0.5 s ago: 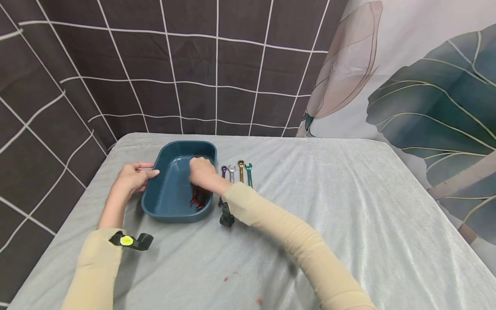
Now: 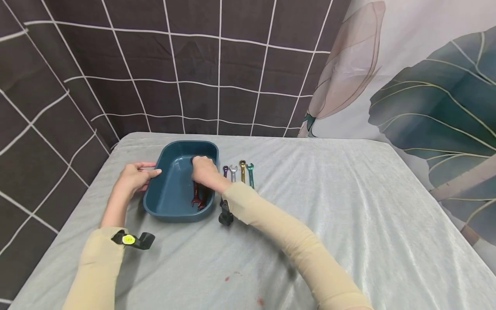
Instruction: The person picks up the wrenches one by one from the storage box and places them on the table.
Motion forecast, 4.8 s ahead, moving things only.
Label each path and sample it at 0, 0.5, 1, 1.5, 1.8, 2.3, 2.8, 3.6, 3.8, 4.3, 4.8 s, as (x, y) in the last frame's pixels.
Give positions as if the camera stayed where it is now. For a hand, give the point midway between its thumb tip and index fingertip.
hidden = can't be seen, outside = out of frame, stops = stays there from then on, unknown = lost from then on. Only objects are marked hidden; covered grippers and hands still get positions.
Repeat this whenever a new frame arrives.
red combination wrench: (195, 184) (195, 184) (193, 183) (192, 184) (191, 185) (190, 185) (189, 186) (190, 185) (190, 183) (188, 180) (186, 176)
right hand: (196, 173) (196, 174) (194, 175) (193, 179) (192, 179) (191, 180) (191, 181) (191, 179) (189, 177) (185, 174) (182, 169)

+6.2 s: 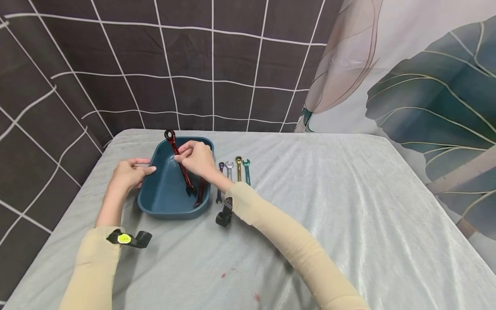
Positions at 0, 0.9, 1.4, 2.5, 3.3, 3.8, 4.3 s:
red combination wrench: (181, 163) (190, 162) (195, 161) (212, 163) (228, 167) (235, 168) (240, 169)
right hand: (179, 155) (190, 154) (195, 152) (212, 154) (228, 156) (234, 159) (240, 160)

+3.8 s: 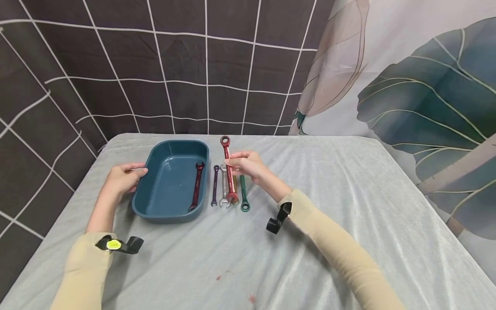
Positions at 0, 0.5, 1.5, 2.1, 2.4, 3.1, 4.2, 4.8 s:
red combination wrench: (229, 171) (235, 171) (247, 174) (252, 177) (252, 177) (252, 178) stops
right hand: (229, 161) (234, 162) (249, 165) (254, 167) (255, 168) (254, 170) stops

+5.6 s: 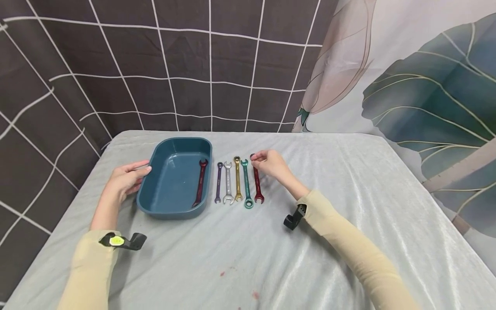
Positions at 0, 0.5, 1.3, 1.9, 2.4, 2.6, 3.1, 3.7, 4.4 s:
right hand: (255, 162) (246, 164) (229, 164) (216, 162) (203, 161) (199, 162) (193, 167) (193, 173) (193, 174)

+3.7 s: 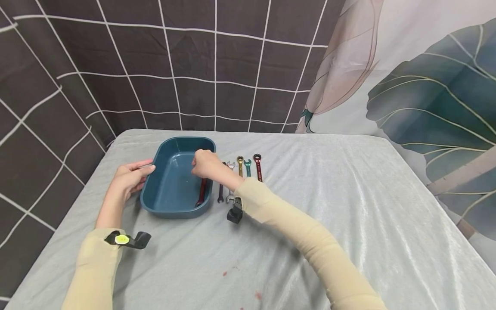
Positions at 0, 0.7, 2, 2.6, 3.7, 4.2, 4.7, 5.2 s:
red combination wrench: (204, 183) (204, 183) (203, 185) (196, 183) (192, 184) stops
right hand: (197, 172) (197, 173) (195, 173) (194, 174) (191, 178) (190, 178) (188, 181) (187, 181)

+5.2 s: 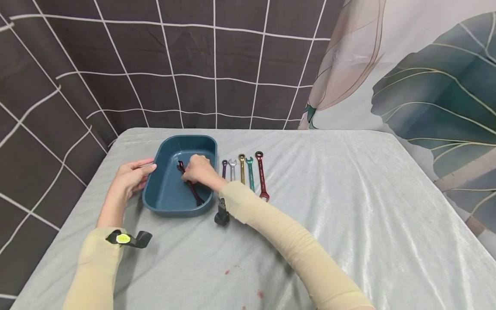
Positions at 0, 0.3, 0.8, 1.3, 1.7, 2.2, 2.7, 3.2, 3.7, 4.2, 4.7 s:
red combination wrench: (191, 183) (190, 183) (189, 182) (187, 180) (183, 179) (180, 176) (181, 174) (181, 172) (186, 169) (192, 164) (198, 158)
right hand: (188, 180) (190, 178) (183, 177) (180, 173) (176, 171) (172, 169) (174, 168) (175, 169) (181, 165) (188, 162) (197, 154)

